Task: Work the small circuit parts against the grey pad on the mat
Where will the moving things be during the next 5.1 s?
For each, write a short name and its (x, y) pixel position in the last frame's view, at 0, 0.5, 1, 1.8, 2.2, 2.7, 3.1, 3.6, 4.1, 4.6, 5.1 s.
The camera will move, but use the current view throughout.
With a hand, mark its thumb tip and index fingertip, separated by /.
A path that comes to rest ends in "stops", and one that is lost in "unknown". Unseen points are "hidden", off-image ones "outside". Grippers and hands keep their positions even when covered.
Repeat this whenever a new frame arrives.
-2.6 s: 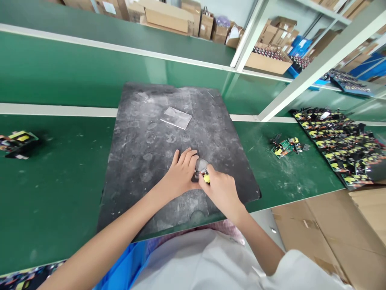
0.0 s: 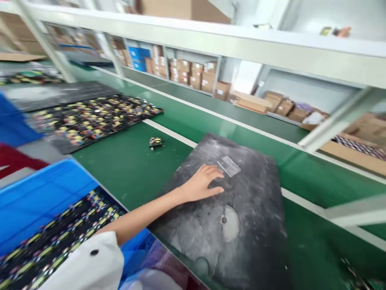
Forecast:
small green circuit board with black plug plate: (156, 143) (167, 157) (180, 172) (220, 248) (227, 257) (208, 251) (230, 259) (256, 227) (246, 232) (245, 212) (248, 236)

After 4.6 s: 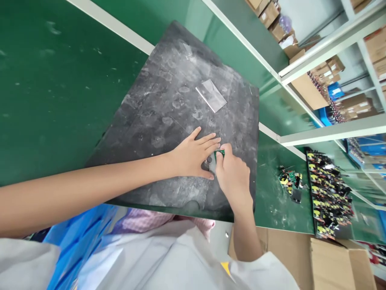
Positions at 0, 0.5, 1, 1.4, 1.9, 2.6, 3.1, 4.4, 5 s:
small green circuit board with black plug plate: (220, 153) (222, 172) (221, 157) (220, 166) (222, 171) (220, 173) (219, 153) (222, 163) (217, 174)
left hand: (215, 179)/(222, 149) (215, 179)/(222, 148) (214, 179)/(220, 149) (213, 181)/(220, 150) (212, 181)/(220, 150) (211, 179)/(220, 150) (211, 178)/(219, 150) (211, 182)/(217, 150) (207, 187)/(214, 155)
right hand: (221, 163)/(221, 161) (224, 166)/(224, 165) (222, 164)/(223, 162) (222, 167)/(222, 165) (222, 169)/(222, 168) (220, 169)/(220, 167) (219, 163)/(221, 161) (222, 165)/(223, 163) (212, 169)/(212, 171)

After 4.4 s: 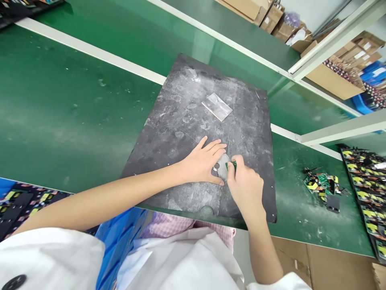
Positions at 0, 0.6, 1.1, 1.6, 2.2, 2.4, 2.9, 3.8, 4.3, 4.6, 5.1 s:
small green circuit board with black plug plate: (232, 165) (228, 176) hidden hidden (222, 172) (222, 156) (226, 173) (225, 159) (226, 158) (227, 163) (225, 158)
left hand: (223, 184)/(226, 153) (219, 189)/(223, 158) (215, 179)/(221, 160) (216, 189)/(223, 154) (218, 184)/(223, 153) (217, 184)/(224, 152) (219, 182)/(224, 152) (217, 186)/(225, 156) stops
right hand: (232, 167)/(233, 165) (223, 172)/(224, 173) unknown

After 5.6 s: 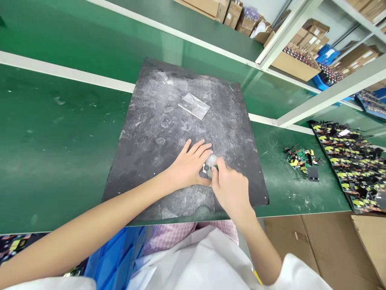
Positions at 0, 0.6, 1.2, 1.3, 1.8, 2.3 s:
small green circuit board with black plug plate: (216, 168) (219, 171) (215, 155) (218, 164) (222, 177) (223, 174)
left hand: (211, 182)/(212, 153) (213, 184)/(213, 153) (213, 184)/(213, 153) (212, 189)/(214, 155) stops
right hand: (216, 168)/(217, 166) (218, 171)/(220, 169) (216, 160)/(218, 159) (218, 165)/(219, 163) (222, 177)/(223, 175) (222, 173)/(223, 171)

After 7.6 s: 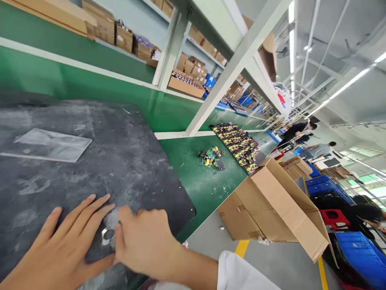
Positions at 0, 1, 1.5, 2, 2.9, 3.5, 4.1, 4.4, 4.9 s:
small green circuit board with black plug plate: hidden (119, 219) (117, 222) (118, 222) (126, 231) (121, 236) (123, 234) stops
left hand: (110, 248)/(114, 206) (122, 256)/(111, 214) (121, 254)/(110, 215) (123, 256)/(111, 215) (123, 260)/(111, 214) (122, 258)/(113, 214) (123, 256)/(112, 213) unknown
right hand: (119, 230)/(123, 221) (116, 226)/(121, 220) (114, 227)/(119, 221) (115, 226)/(119, 220) (119, 232)/(121, 227) (115, 240)/(118, 233) (117, 237)/(119, 230) stops

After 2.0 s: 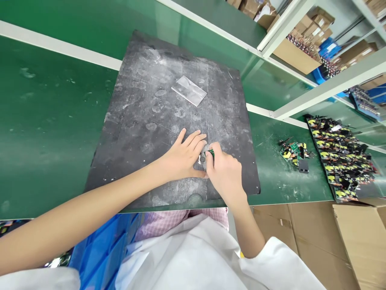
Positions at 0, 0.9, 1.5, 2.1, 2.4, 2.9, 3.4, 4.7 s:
small green circuit board with black plug plate: (211, 153) (215, 161) (212, 163) (213, 162) (213, 162) (214, 162) stops
right hand: (210, 154)/(211, 152) (212, 160)/(211, 157) (209, 163)/(209, 160) (210, 162)/(210, 159) (210, 162)/(209, 158) (211, 161)/(209, 158) stops

